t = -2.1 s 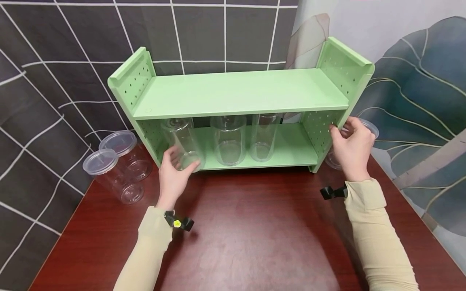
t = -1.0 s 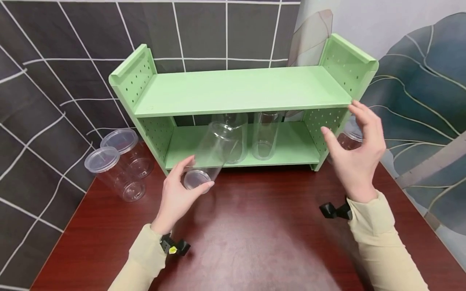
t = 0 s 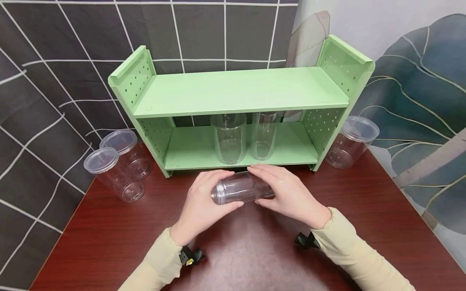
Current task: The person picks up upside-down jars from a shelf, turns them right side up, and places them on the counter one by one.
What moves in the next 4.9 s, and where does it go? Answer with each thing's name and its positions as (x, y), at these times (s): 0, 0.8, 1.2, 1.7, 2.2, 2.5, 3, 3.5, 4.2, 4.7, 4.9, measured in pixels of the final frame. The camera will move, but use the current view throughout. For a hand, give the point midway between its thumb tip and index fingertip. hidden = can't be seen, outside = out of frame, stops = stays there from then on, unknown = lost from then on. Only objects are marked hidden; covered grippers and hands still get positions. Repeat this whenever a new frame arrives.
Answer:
clear plastic jar with lid: (245, 188) (250, 182) (260, 174) (278, 160) (319, 144) (355, 135) (373, 153) (373, 161) stops
left hand: (241, 189) (186, 158) (150, 142) (149, 130) stops
right hand: (256, 185) (262, 184) (269, 178) (286, 168) (322, 156) (354, 150) (375, 159) (375, 162) (397, 146) (401, 131) (387, 132)

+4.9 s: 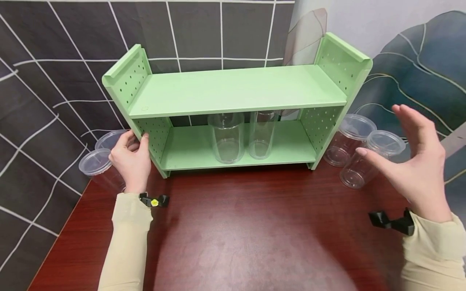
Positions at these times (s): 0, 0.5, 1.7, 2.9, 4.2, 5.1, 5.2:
slim clear plastic jar with lid: (261, 134) (261, 134) (261, 134) (266, 136) (280, 146) (260, 157) (256, 160)
left hand: (144, 130) (143, 130) (143, 130) (143, 130) (143, 130) (155, 133) (172, 138)
right hand: (385, 130) (335, 140) (270, 155) (269, 147) (282, 165) (284, 168) (281, 169)

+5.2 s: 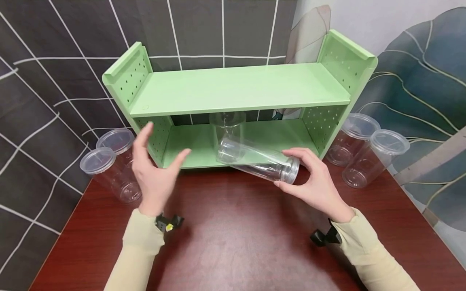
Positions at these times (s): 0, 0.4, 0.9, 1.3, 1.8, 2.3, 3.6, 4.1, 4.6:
slim clear plastic jar with lid: (258, 160) (248, 173) (234, 178) (202, 174) (167, 173) (142, 173) stops
left hand: (173, 137) (237, 176) (224, 180) (203, 182) (172, 183) (151, 186) (136, 170) (142, 165) (180, 159)
right hand: (283, 169) (270, 175) (250, 175) (278, 155) (346, 113) (343, 107) (346, 107) stops

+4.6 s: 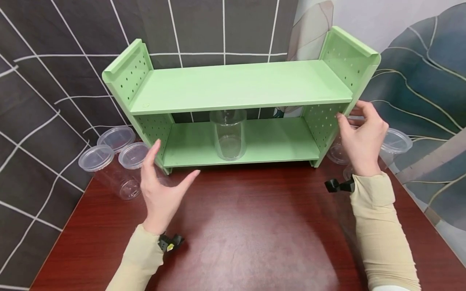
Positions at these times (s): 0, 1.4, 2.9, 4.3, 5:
wide clear plastic jar with lid: (229, 134) (228, 134) (228, 149) (249, 175) (249, 183)
left hand: (180, 158) (230, 141) (230, 161) (244, 179) (252, 183)
right hand: (349, 104) (350, 106) (349, 106) (261, 175) (257, 185)

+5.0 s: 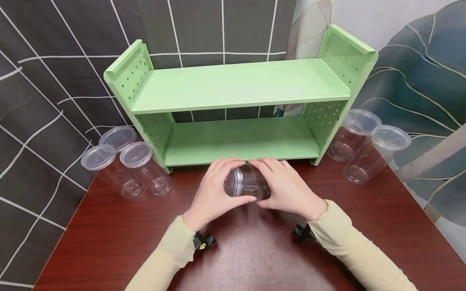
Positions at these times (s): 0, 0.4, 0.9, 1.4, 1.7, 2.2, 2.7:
wide clear plastic jar with lid: (249, 181) (255, 176) (269, 169) (294, 160) (313, 160) (329, 166) (331, 167)
left hand: (252, 181) (204, 146) (144, 124) (142, 116) (138, 113) stops
right hand: (256, 183) (266, 179) (280, 173) (302, 166) (321, 166) (337, 169) (343, 168)

